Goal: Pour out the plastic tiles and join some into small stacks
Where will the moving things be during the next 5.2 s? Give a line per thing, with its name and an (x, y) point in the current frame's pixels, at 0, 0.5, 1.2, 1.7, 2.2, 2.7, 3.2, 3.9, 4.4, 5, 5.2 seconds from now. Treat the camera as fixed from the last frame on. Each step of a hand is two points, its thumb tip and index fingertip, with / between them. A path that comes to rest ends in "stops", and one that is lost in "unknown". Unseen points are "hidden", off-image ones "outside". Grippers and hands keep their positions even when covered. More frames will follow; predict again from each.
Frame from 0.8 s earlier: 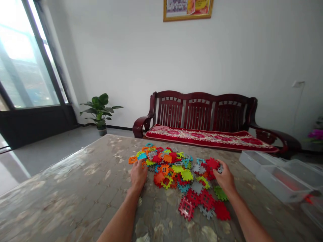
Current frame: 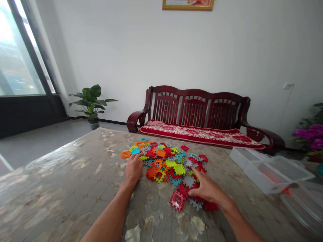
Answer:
left hand: (140, 160)/(144, 155) (140, 160)/(145, 156) (171, 183)/(174, 173) (170, 192)/(165, 165) (173, 194)/(168, 167) (174, 190)/(171, 168) (179, 179)/(175, 159) (171, 163)/(173, 150) (181, 219)/(186, 190) (173, 203)/(174, 175) (178, 210)/(178, 177)
right hand: (191, 191)/(193, 168) (190, 192)/(190, 173) (192, 174)/(192, 164) (189, 159)/(189, 155) (179, 171)/(183, 164) (171, 167)/(174, 163) (175, 160)/(176, 162) (187, 155)/(185, 149) (220, 194)/(209, 176) (207, 196)/(201, 170) (203, 212)/(196, 175)

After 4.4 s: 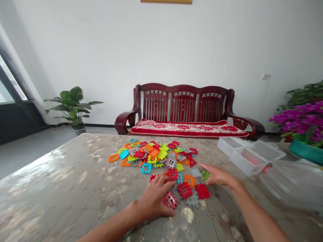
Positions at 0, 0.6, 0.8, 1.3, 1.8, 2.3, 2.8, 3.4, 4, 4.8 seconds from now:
pile of colorful plastic tiles: (163, 164) (163, 164) (163, 164) (163, 164) (163, 164) (163, 163) (163, 163) (161, 160) (159, 158) (157, 160)
left hand: (171, 213)/(176, 185) (164, 199)/(164, 172) (169, 205)/(168, 173) (173, 187)/(173, 173) (172, 179)/(175, 168) (184, 210)/(178, 173) (188, 200)/(181, 171) (186, 188)/(183, 163) (165, 157)/(168, 144) (178, 200)/(181, 182)
right hand: (208, 182)/(198, 167) (196, 187)/(190, 163) (193, 202)/(186, 168) (189, 191)/(184, 163) (190, 166)/(184, 157) (187, 188)/(183, 169) (184, 182)/(183, 173) (178, 174)/(178, 167) (168, 148)/(168, 143) (210, 204)/(200, 177)

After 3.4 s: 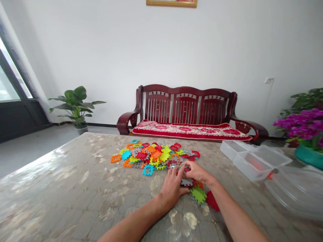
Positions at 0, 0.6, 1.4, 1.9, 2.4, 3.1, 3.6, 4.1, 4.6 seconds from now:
pile of colorful plastic tiles: (164, 162) (161, 160) (159, 162) (158, 161) stops
left hand: (188, 192)/(185, 166) (167, 159)/(171, 146) (181, 204)/(183, 185) (175, 187)/(178, 180) (176, 182)/(178, 176) (179, 181)/(180, 172) (182, 167)/(180, 161) (145, 140)/(145, 137) (133, 142)/(134, 140)
right hand: (181, 177)/(180, 170) (170, 151)/(170, 145) (214, 209)/(203, 180) (202, 200)/(191, 183) (201, 184)/(192, 170) (201, 178)/(194, 167) (196, 165)/(196, 157) (188, 149)/(188, 146) (171, 143)/(172, 141)

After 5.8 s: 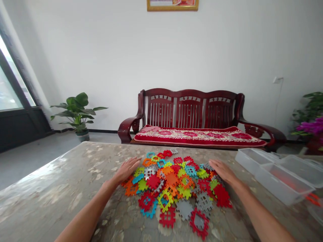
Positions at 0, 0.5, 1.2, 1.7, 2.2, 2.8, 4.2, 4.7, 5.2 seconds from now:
pile of colorful plastic tiles: (172, 184) (173, 189) (178, 188) (175, 190) (179, 192) (178, 195) (183, 203) stops
left hand: (140, 162)/(142, 158) (149, 163)/(154, 161) unknown
right hand: (208, 163)/(207, 161) (201, 164)/(198, 164) (211, 163)/(208, 162) (205, 165)/(203, 162) (203, 160)/(199, 159) (203, 154)/(195, 154) (212, 170)/(205, 168) (208, 181)/(202, 179) (192, 162)/(185, 165)

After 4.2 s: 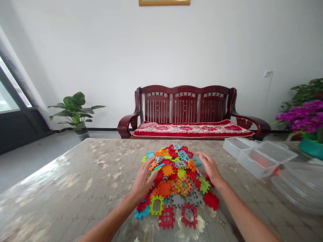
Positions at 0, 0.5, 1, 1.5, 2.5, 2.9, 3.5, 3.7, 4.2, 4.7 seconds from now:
left hand: (157, 171)/(156, 160) (165, 204)/(163, 175) (177, 174)/(180, 159) (165, 231)/(169, 183) (175, 175)/(177, 175) (171, 159)/(169, 150) (158, 219)/(159, 184) (158, 215)/(160, 187) (170, 199)/(169, 181) (180, 200)/(179, 176)
right hand: (199, 155)/(194, 154) (196, 164)/(192, 163) (182, 150)/(177, 152) (195, 184)/(195, 166) (183, 172)/(180, 169) (184, 156)/(184, 152) (212, 208)/(202, 171) (208, 204)/(200, 172) (201, 181)/(200, 172) (193, 177)/(193, 168)

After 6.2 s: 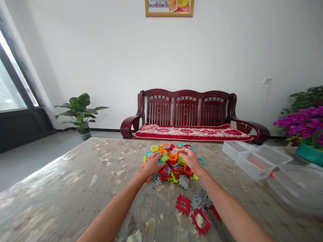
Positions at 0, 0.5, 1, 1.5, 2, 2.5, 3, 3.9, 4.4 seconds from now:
left hand: (164, 164)/(162, 154) (178, 192)/(176, 178) (192, 211)/(191, 200) (191, 200)/(191, 195) (190, 200)/(194, 196) (186, 190)/(191, 187) (188, 195)/(191, 185) (184, 189)/(184, 180) (170, 159)/(168, 148)
right hand: (181, 155)/(177, 152) (206, 191)/(197, 171) (208, 205)/(194, 191) (217, 204)/(207, 188) (218, 209)/(207, 197) (198, 208)/(191, 193) (206, 192)/(199, 182) (178, 152)/(176, 143) (188, 155)/(184, 151)

